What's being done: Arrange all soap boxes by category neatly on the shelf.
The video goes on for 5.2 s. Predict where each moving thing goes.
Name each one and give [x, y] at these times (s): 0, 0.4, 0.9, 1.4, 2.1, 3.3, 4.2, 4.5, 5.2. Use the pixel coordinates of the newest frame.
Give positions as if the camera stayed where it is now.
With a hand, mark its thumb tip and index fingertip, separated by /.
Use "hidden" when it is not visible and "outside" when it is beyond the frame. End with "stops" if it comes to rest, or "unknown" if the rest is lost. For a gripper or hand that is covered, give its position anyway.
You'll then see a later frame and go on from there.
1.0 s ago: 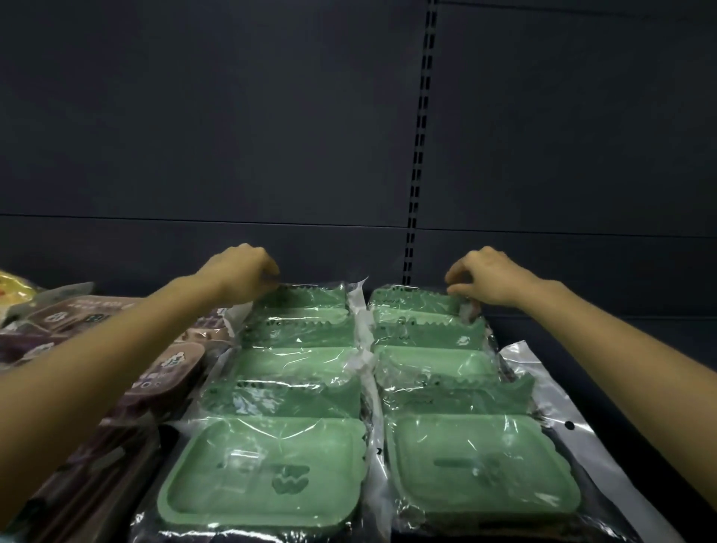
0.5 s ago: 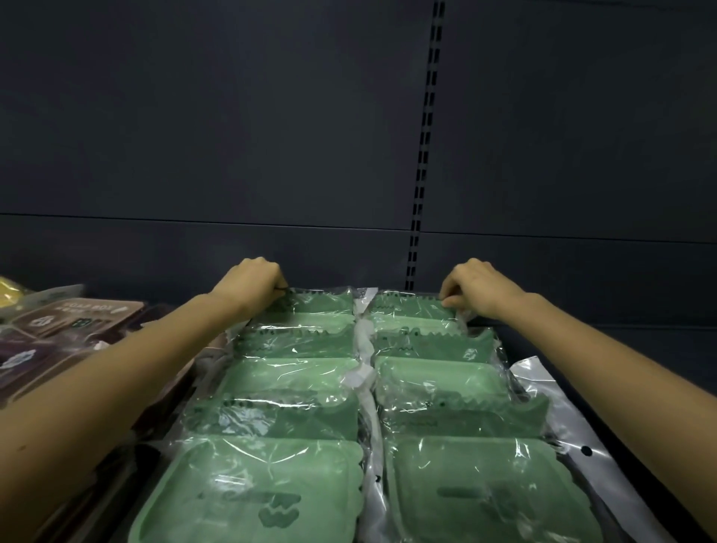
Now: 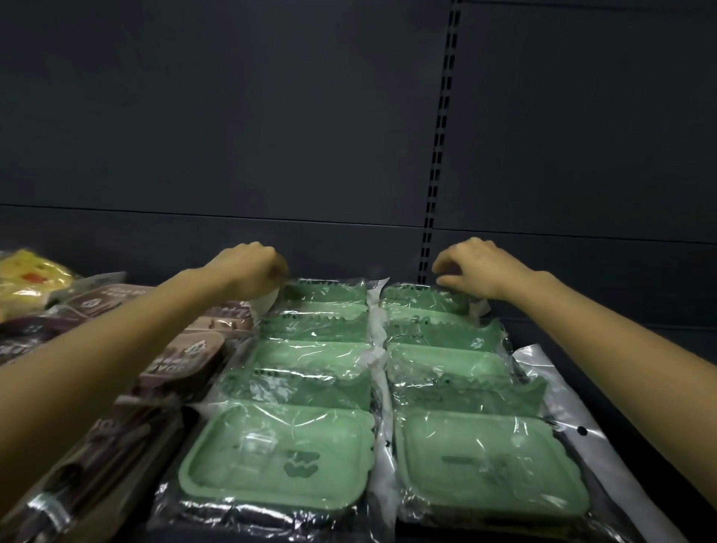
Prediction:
pink striped soap box in wrapper: hidden [13, 398] [13, 398] [68, 397] [34, 404] [1, 423] outside outside outside
dark purple striped soap box in wrapper: [95, 470] [95, 470] [95, 470] [88, 462] [123, 431] [182, 437] [59, 454] [34, 458] outside
left hand: [283, 274]/[290, 274] [193, 284]/[204, 286] outside/[6, 330] outside outside [80, 321]/[111, 314] outside outside outside
right hand: [436, 279]/[434, 268] [376, 281]/[370, 274] [201, 315]/[201, 312] outside outside/[23, 449] [164, 323]/[176, 313] outside/[6, 424] outside/[1, 412] outside

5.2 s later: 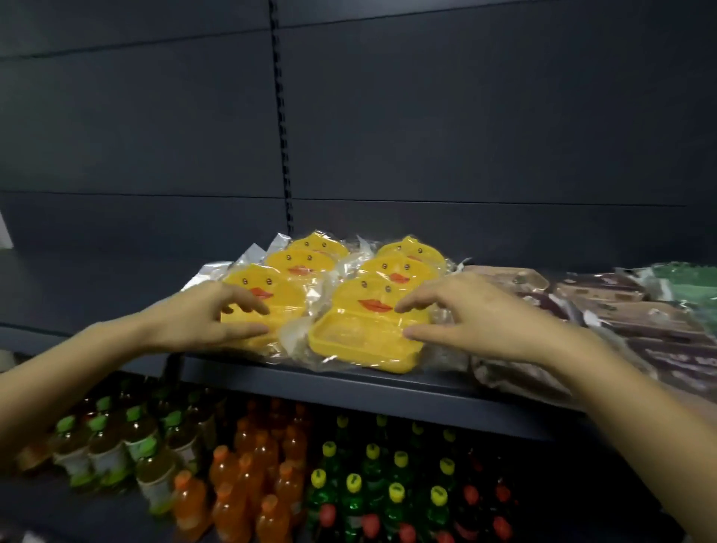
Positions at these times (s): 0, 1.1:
left hand: [269, 328]/[281, 310] [258, 327]/[275, 329]
right hand: [396, 326]/[385, 303] [348, 343]/[350, 333]

